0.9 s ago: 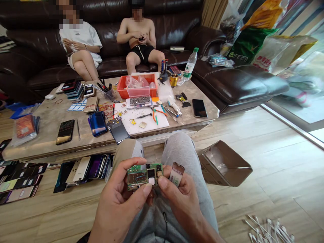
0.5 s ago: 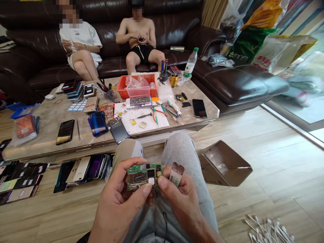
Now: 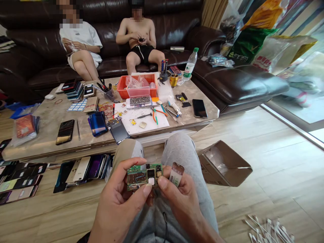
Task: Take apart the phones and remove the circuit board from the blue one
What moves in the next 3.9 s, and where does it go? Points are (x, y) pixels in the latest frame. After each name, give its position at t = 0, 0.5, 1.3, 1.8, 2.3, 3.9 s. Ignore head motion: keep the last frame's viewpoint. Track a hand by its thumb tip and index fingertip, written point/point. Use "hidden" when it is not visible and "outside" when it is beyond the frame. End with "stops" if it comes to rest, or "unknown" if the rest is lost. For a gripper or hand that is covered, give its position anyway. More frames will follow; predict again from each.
small flat blade tool with label: (176, 174) (176, 174) (176, 175) (176, 176) (177, 174) outside
left hand: (152, 180)/(143, 163) (152, 179)/(142, 164) (151, 179)/(141, 164) (152, 182)/(141, 164) (153, 187)/(144, 164) unknown
right hand: (159, 177)/(159, 193) (159, 176)/(158, 192) (159, 177)/(159, 192) (160, 178)/(159, 195) (159, 179)/(156, 195) outside/(55, 48)

